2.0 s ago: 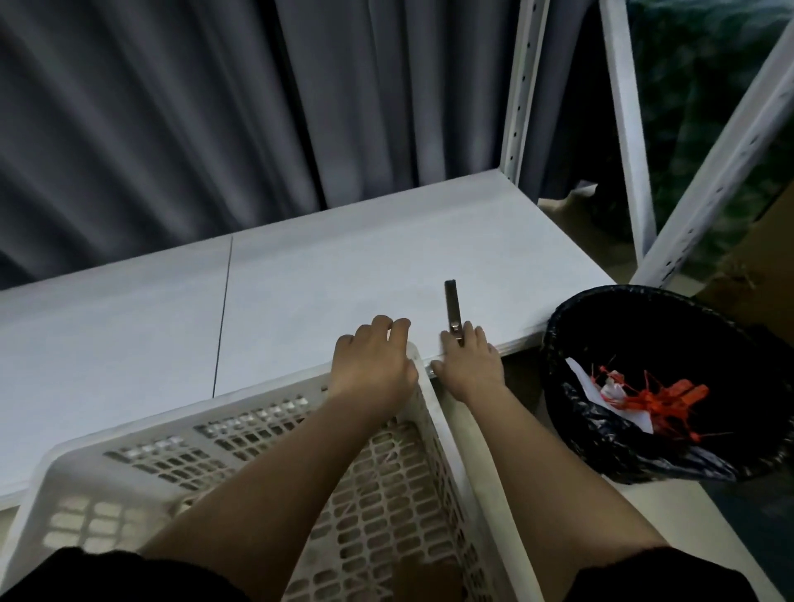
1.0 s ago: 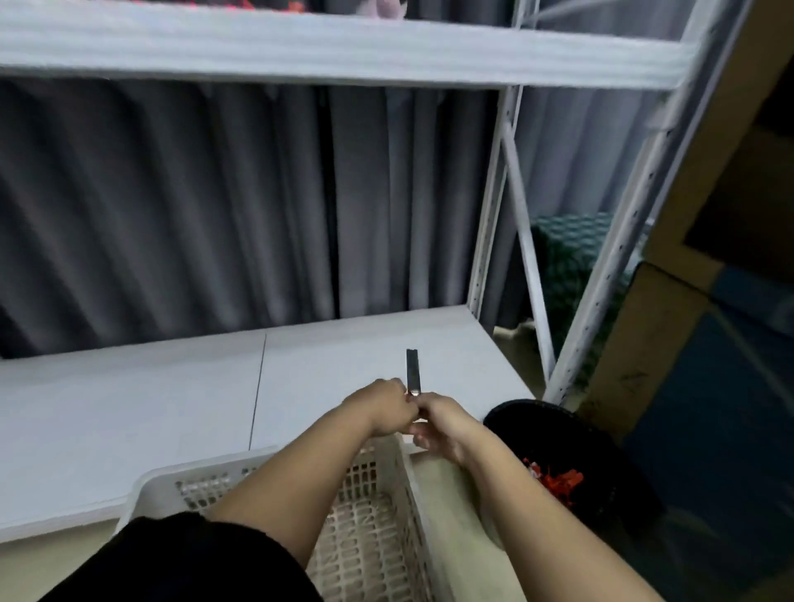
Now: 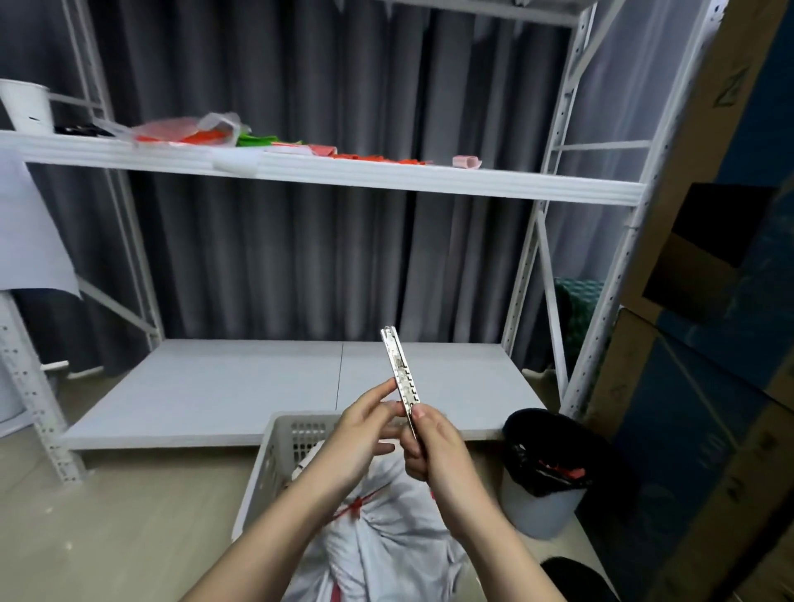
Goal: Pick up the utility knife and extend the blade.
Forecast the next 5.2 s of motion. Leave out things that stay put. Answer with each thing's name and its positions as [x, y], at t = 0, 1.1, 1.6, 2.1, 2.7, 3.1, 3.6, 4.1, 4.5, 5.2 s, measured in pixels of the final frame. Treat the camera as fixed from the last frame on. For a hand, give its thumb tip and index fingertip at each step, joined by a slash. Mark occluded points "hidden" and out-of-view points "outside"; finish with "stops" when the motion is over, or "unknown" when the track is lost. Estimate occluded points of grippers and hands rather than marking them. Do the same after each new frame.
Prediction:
metal utility knife: [407, 391] [372, 442] [364, 443] [368, 452] [374, 463] [371, 463] [372, 459] [376, 464] [382, 463] [381, 469]
left hand: [395, 398]/[411, 375] [371, 433]/[398, 420] [357, 433]/[389, 420] [367, 442]/[392, 433] [376, 461]/[405, 455] [363, 444]/[390, 432] [364, 446]/[393, 442] [370, 459]/[399, 453] [375, 460]/[404, 460] [376, 464]/[403, 465]
right hand: [415, 403]/[396, 417] [377, 459]/[350, 468] [371, 461]/[360, 484] [379, 456]/[369, 512] [381, 455]/[373, 537] [380, 456]/[350, 509] [378, 464]/[361, 480] [384, 464]/[367, 506] [390, 460]/[373, 515] [388, 471]/[371, 509]

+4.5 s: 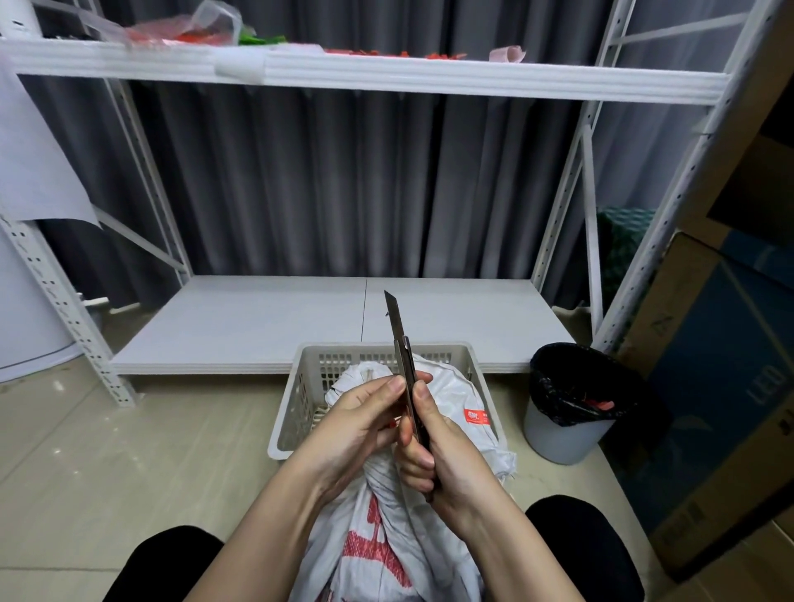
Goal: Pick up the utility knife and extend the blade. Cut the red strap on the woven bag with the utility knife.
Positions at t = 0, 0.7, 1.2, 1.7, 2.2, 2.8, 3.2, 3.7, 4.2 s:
metal utility knife: [411, 382] [410, 388] [410, 395] [430, 400] [438, 410] [435, 422] [424, 431] [429, 466] [435, 474]
left hand: [403, 379]/[434, 381] [404, 384]/[432, 386] [404, 388]/[430, 393] [383, 416]/[382, 416] [402, 394]/[392, 408] [388, 405]/[387, 406] [389, 396]/[384, 419] [384, 397]/[381, 413] [386, 398]/[384, 411]
right hand: [419, 380]/[402, 433] [417, 392]/[399, 427] [427, 387]/[401, 436] [417, 422]/[417, 430] [391, 453]/[427, 431] [396, 455]/[423, 442] [416, 449]/[418, 455] [448, 476]/[444, 511] [443, 467]/[423, 492]

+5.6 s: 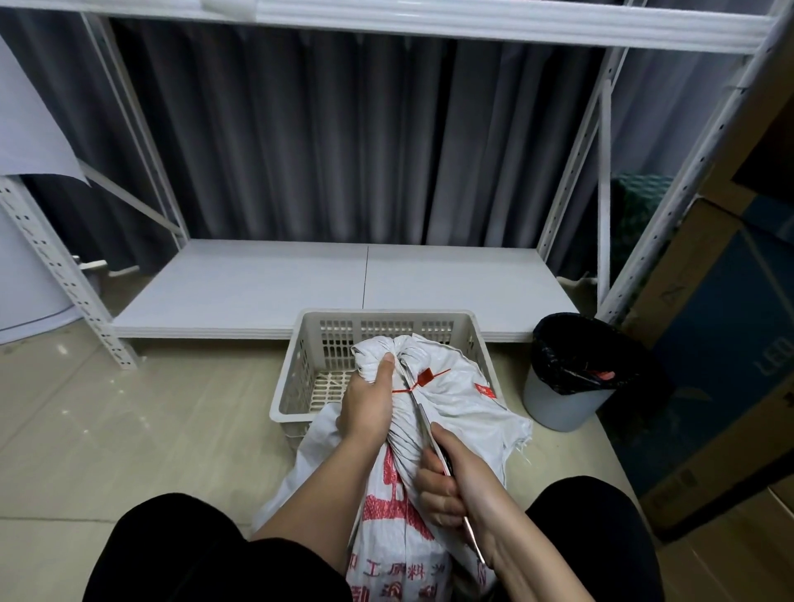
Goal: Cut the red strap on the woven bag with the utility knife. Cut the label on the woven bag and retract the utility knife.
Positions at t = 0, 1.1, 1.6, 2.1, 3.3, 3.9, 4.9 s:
metal utility knife: [435, 449] [456, 336] [488, 276] [584, 322] [544, 385] [524, 317] [509, 252]
white woven bag with red print: [397, 490] [403, 463] [400, 460] [435, 454] [459, 437] [425, 433] [406, 414]
red zip tie strap: [418, 385] [437, 368] [431, 275] [564, 316] hidden hidden hidden
left hand: [385, 353]/[379, 377] [387, 345]/[384, 345] [396, 353]/[380, 337] [438, 333]/[424, 319] [481, 356]/[467, 337] [414, 354]/[413, 346] [421, 277]/[424, 265]
right hand: [431, 422]/[442, 466] [438, 355]/[443, 364] [463, 282]/[462, 284] [560, 331]/[560, 332] [517, 375]/[523, 383] [494, 343]/[514, 337] [475, 279]/[499, 269]

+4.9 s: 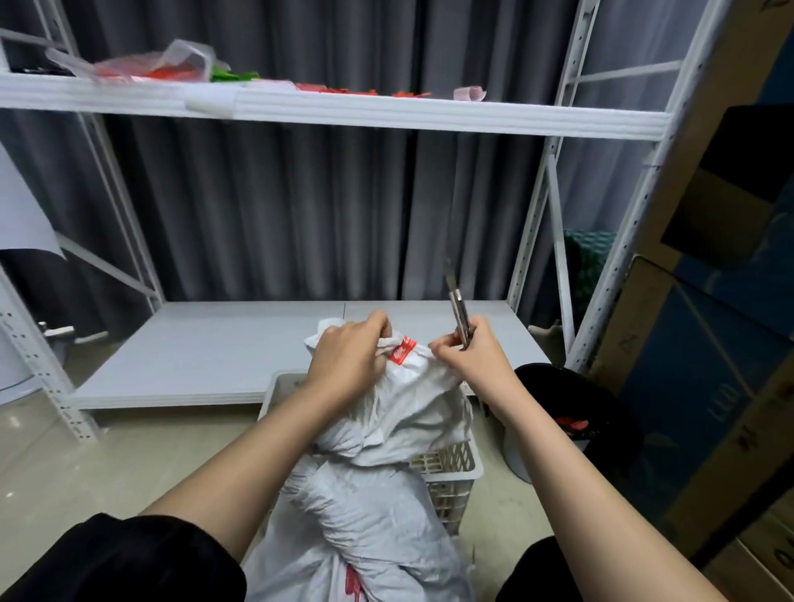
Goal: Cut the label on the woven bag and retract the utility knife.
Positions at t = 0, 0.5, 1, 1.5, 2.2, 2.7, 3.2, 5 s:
metal utility knife: [462, 318] [430, 381] [440, 403] [440, 395] [436, 403] [432, 402] [424, 409] [530, 540]
white woven bag with red print: [370, 484] [364, 503] [359, 512] [361, 516] [362, 516] [364, 512] [367, 514] [317, 462]
left hand: [382, 344]/[384, 333] [387, 362]/[362, 384] [371, 382]/[358, 389] [377, 372]/[374, 387] [372, 364]/[373, 385] [374, 364]/[376, 384] [379, 358]/[379, 380] [524, 541]/[514, 520]
right hand: [433, 343]/[454, 334] [398, 413]/[423, 393] [416, 420]/[427, 406] [411, 418]/[429, 408] [434, 403]/[443, 395] [431, 396]/[442, 387] [429, 400]/[437, 394] [534, 542]/[533, 538]

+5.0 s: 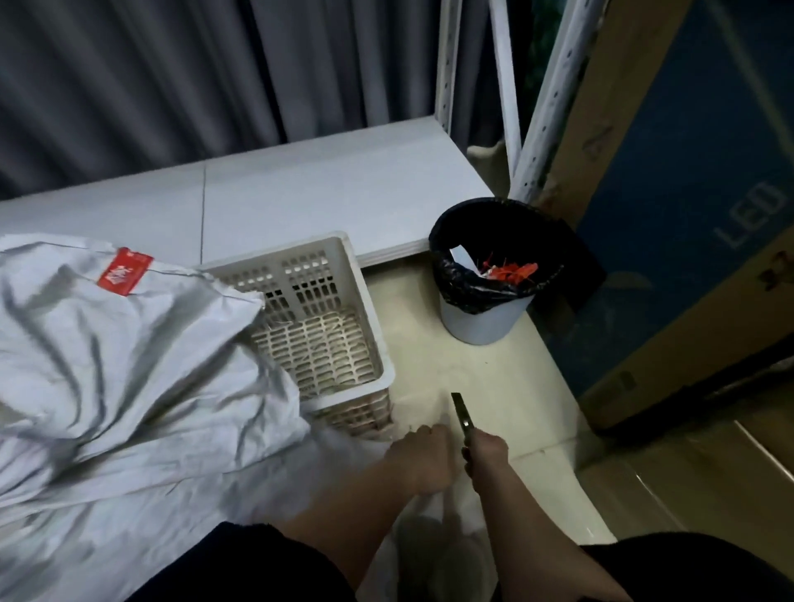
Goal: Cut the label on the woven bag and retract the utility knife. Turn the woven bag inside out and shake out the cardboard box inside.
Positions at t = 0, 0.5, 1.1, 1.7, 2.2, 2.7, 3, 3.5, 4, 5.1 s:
metal utility knife: [466, 428] [470, 444] [461, 426] [421, 525] outside stops
white woven bag with red print: [143, 428] [143, 428] [143, 428] [143, 428] [213, 468] [199, 467] [183, 470] [239, 458] [251, 489] [251, 481]
left hand: [450, 457]/[441, 424] [459, 459]/[445, 428] [446, 429]/[442, 424] [155, 344]/[198, 315] outside outside outside outside [42, 506]/[32, 433] outside
right hand: [469, 433]/[466, 436] [470, 459]/[470, 465] [474, 425]/[468, 425] [213, 439]/[199, 447] [64, 492]/[102, 426] [50, 381]/[53, 284] outside [57, 448]/[5, 511] outside/[61, 398] [280, 367]/[277, 407]

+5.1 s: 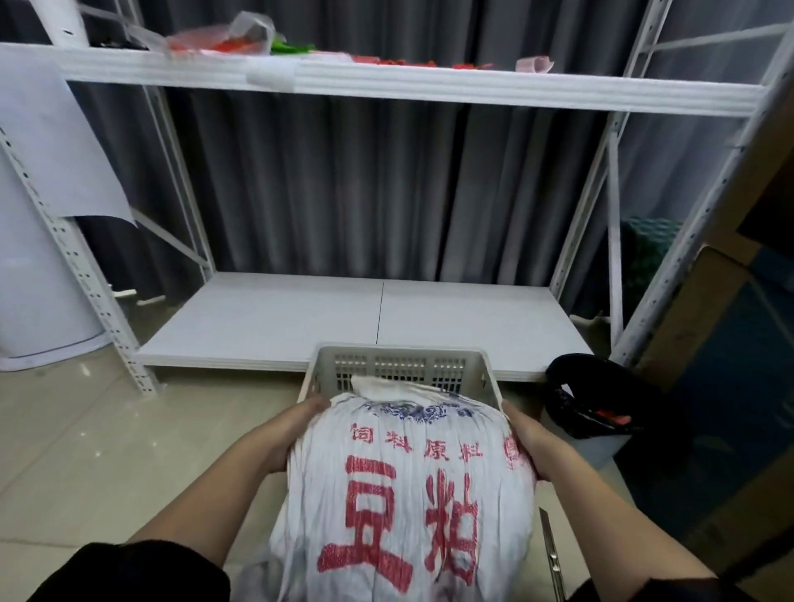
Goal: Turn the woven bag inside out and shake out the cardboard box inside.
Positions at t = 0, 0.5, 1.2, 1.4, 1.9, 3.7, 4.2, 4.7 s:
white woven bag with red print: [403, 496] [393, 494] [386, 509] [374, 501] [380, 505] [398, 449] [410, 423] [437, 367]
left hand: [336, 405]/[344, 424] [293, 425]/[287, 441] [324, 401]/[324, 412] [337, 398]/[315, 384] [369, 475]/[363, 439] [424, 549]/[408, 499] [403, 428]/[399, 420] [432, 254]/[426, 268]
right hand: [495, 404]/[483, 427] [522, 442]/[520, 454] [452, 503]/[448, 489] [456, 445]/[452, 439] [452, 403]/[443, 414] unknown

